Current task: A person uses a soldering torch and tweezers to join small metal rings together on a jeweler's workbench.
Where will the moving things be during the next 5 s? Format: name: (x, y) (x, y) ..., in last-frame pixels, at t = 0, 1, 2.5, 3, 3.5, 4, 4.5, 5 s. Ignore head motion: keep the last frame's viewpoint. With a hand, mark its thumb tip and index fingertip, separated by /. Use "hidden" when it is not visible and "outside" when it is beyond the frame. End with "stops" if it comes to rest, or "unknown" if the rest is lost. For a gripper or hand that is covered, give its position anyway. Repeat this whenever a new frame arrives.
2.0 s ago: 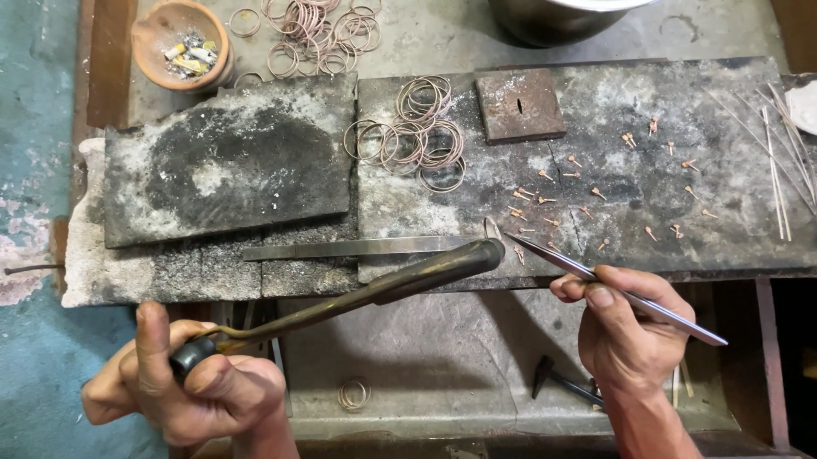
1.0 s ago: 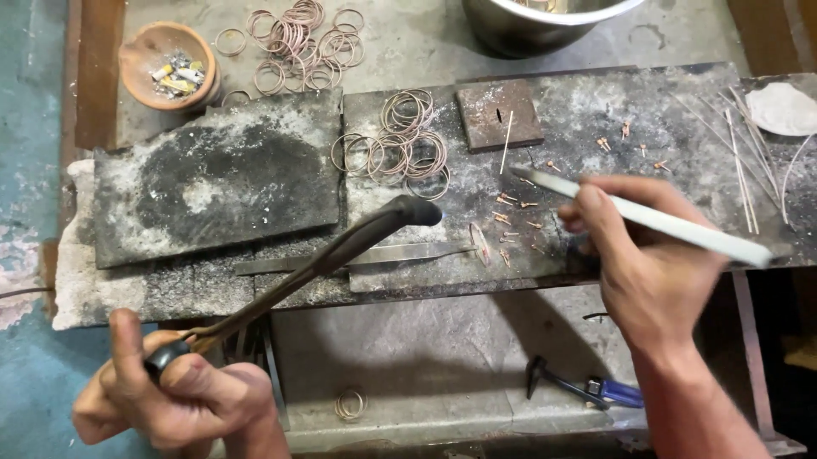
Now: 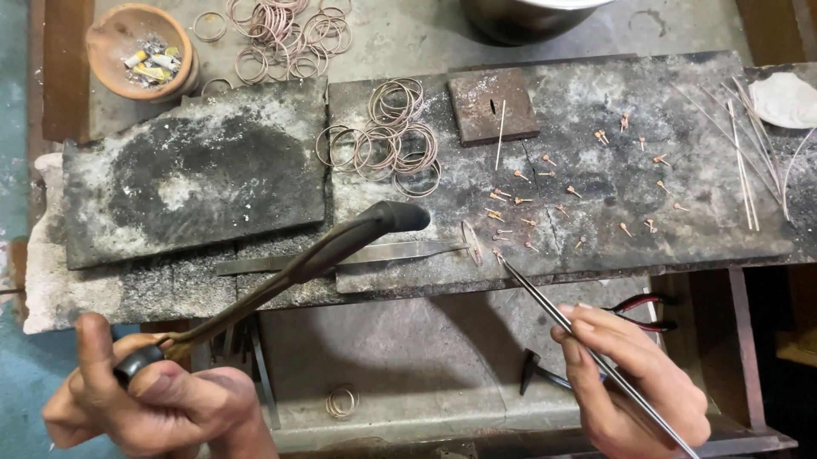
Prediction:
brass soldering torch: (262, 295) (263, 294) (265, 295) (264, 295) (263, 295) (268, 298) (272, 301) (277, 304)
steel tweezers: (600, 360) (603, 358) (576, 333) (601, 305) (601, 281) (615, 328) (623, 321) (617, 312)
left hand: (137, 383)/(84, 317) (141, 381)/(84, 316) (141, 381)/(86, 315) (142, 380)/(88, 316) (139, 381)/(85, 316) (146, 380)/(94, 316) (148, 379)/(97, 318) (154, 381)/(97, 322)
right hand: (567, 333)/(573, 326) (579, 335)/(582, 323) (548, 313)/(559, 299) (577, 284)/(575, 275) (578, 268)/(573, 262) (597, 323)/(600, 291) (591, 310)/(593, 300) (601, 315)/(603, 292)

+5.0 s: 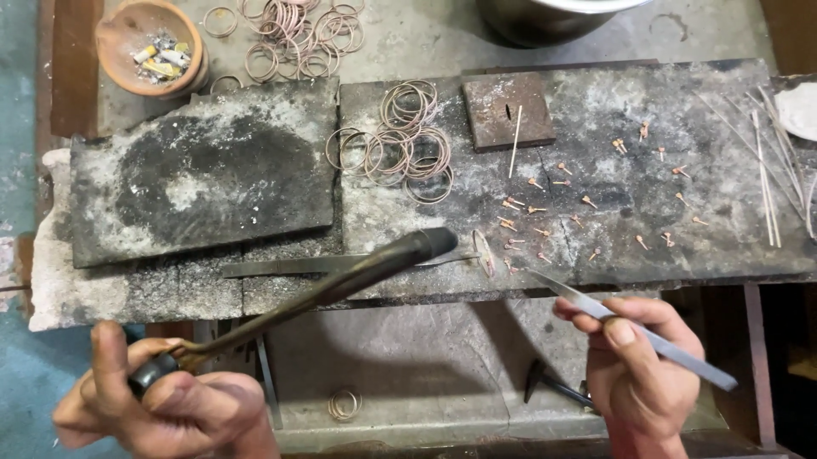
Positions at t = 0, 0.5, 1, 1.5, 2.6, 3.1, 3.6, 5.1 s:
brass soldering torch: (281, 311) (303, 328) (303, 299) (291, 305) (304, 351) (306, 356) stops
steel tweezers: (628, 328) (615, 313) (578, 360) (614, 345) (595, 315) (595, 310) stops
left hand: (154, 390)/(98, 328) (187, 386)/(140, 319) (228, 339)/(192, 286) (196, 367)/(156, 304) (186, 401)/(169, 399) (208, 403)/(182, 399) (192, 402)/(164, 397) (175, 408)/(159, 398)
right hand: (611, 330)/(614, 306) (600, 312)/(608, 300) (553, 342)/(565, 337) (593, 338)/(607, 319) (591, 321)/(593, 297) (587, 316)/(590, 295) stops

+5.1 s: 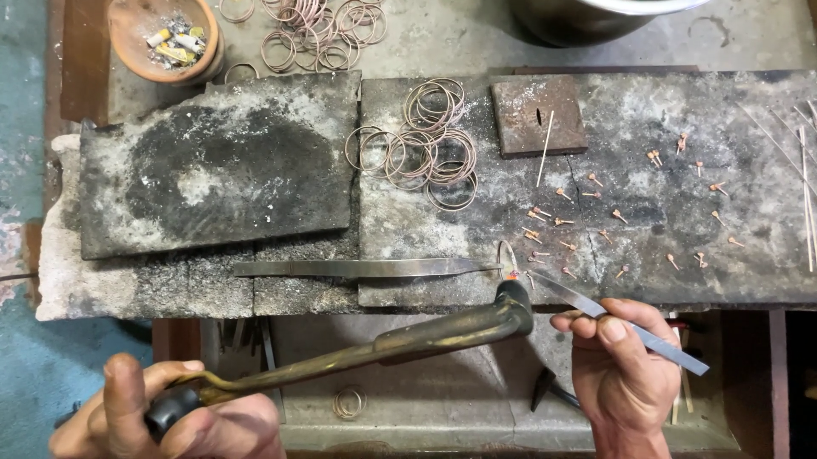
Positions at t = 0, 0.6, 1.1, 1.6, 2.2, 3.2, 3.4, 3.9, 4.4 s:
brass soldering torch: (323, 363) (323, 363) (323, 363) (296, 356) (298, 347) (333, 149) (437, 169) (461, 170) (456, 174)
steel tweezers: (618, 321) (618, 322) (618, 322) (617, 321) (617, 319) (631, 350) (625, 348) (564, 368) (623, 418)
left hand: (190, 409)/(177, 404) (189, 415)/(184, 406) (192, 419)/(188, 403) (185, 433)/(122, 393) (163, 429)/(97, 358) (332, 268)/(293, 240) (395, 284)/(374, 245) (389, 280)/(377, 253) (388, 277)/(376, 252)
right hand: (609, 327)/(612, 306) (607, 326)/(611, 304) (608, 327)/(612, 305) (607, 325)/(609, 303) (608, 324)/(609, 302) (572, 318)/(593, 300) (563, 310)/(578, 294) (544, 334)/(553, 326) (590, 371)/(599, 356)

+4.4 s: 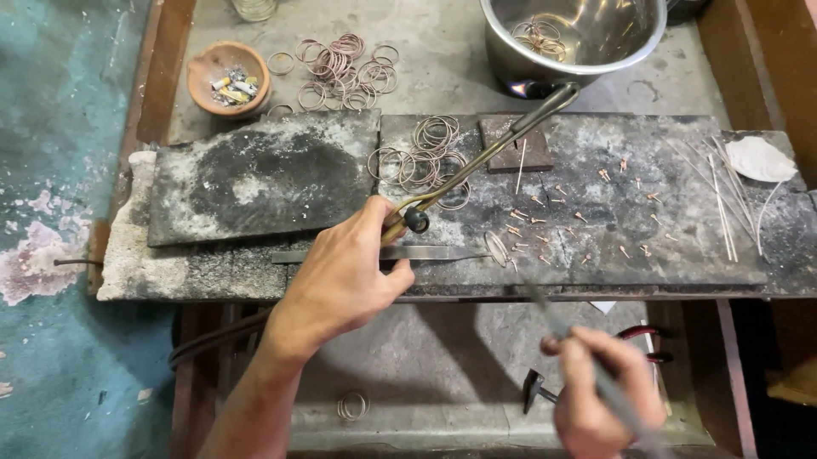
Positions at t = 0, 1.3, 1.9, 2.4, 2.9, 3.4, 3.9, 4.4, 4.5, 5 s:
brass soldering torch: (457, 179) (461, 182) (427, 178) (312, 273) (370, 282) (352, 302) stops
steel tweezers: (597, 376) (599, 295) (647, 234) (650, 231) (600, 315) (613, 305) stops
left hand: (403, 261)/(394, 240) (408, 261)/(400, 244) (397, 253)/(352, 237) (255, 320)/(232, 292) (307, 306)/(275, 270) (258, 333)/(226, 279) (252, 333)/(216, 278) stops
right hand: (569, 340)/(575, 327) (570, 282)/(561, 276) (604, 218)/(604, 208) (606, 214)/(610, 204) (576, 313)/(588, 302) (589, 305)/(600, 293) stops

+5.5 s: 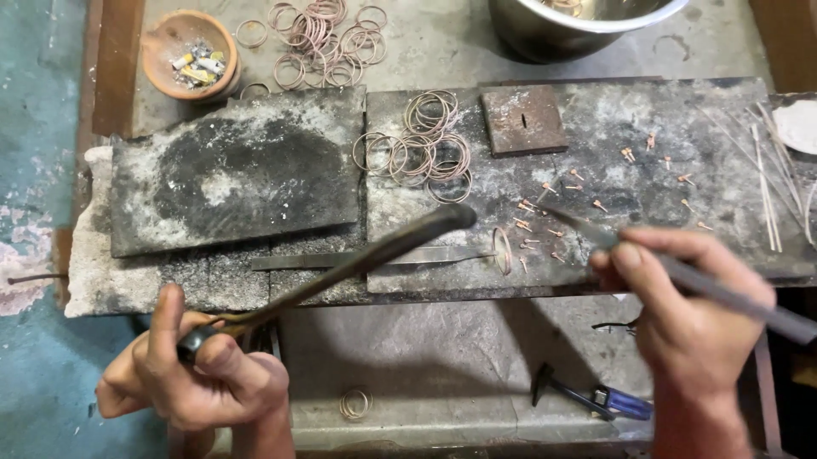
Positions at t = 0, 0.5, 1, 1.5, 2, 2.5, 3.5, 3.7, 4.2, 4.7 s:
brass soldering torch: (306, 289) (292, 284) (294, 287) (318, 311) (317, 309) (327, 313) (330, 332) stops
steel tweezers: (677, 272) (680, 296) (639, 318) (636, 343) (610, 353) (641, 325) stops
thin solder stick: (541, 196) (532, 156) stops
left hand: (207, 344)/(172, 288) (204, 332)/(174, 280) (204, 335)/(178, 280) (216, 353)/(192, 295) (216, 354)/(190, 296) (187, 349)/(153, 283) (218, 363)/(179, 313) (220, 361)/(189, 306) (220, 360)/(188, 311) (213, 361)/(170, 300)
right hand: (620, 246)/(629, 234) (632, 268)/(638, 250) (620, 309)/(611, 298) (620, 334)/(619, 318) (580, 330)/(589, 322) (608, 323)/(619, 303) stops

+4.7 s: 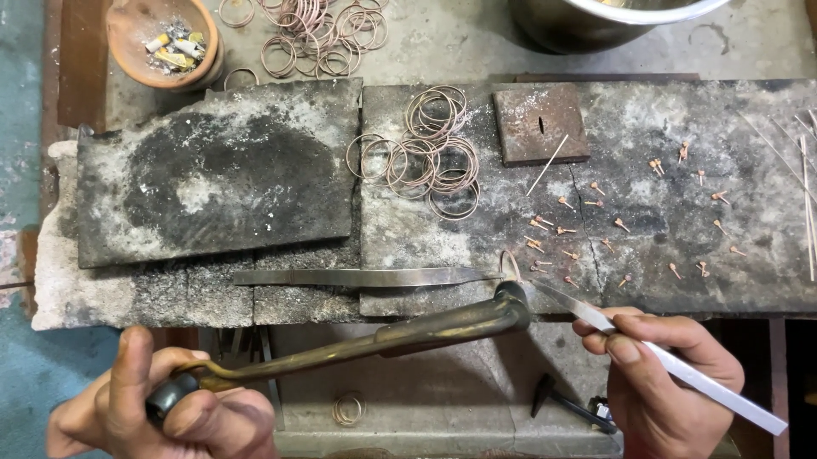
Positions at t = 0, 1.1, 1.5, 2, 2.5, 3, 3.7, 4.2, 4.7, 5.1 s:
brass soldering torch: (319, 354) (317, 364) (316, 363) (317, 363) (311, 364) (315, 363) (316, 360) (283, 324) (220, 280) (202, 290)
steel tweezers: (654, 352) (653, 349) (654, 349) (654, 349) (656, 348) (658, 347) (667, 350) (666, 357) (684, 352) outside
bunch of thin metal rings: (509, 269) (509, 269) (509, 269) (509, 269) (509, 269) (509, 269) (509, 269) (509, 269) (545, 262) hidden
left hand: (182, 395)/(134, 325) (203, 396)/(189, 386) (200, 395)/(189, 385) (202, 396)/(189, 387) (213, 406)/(185, 395) (211, 391)/(195, 379) (202, 399)/(193, 393) (153, 399)/(98, 329) (142, 367)/(109, 331) (108, 396)/(84, 351)
right hand: (618, 350)/(629, 326) (619, 348)/(631, 323) (619, 348)/(631, 322) (620, 348)/(632, 322) (620, 348)/(633, 319) (621, 346)/(633, 316) (643, 340)/(642, 318) (642, 347)/(638, 327) (627, 313)/(629, 289) outside

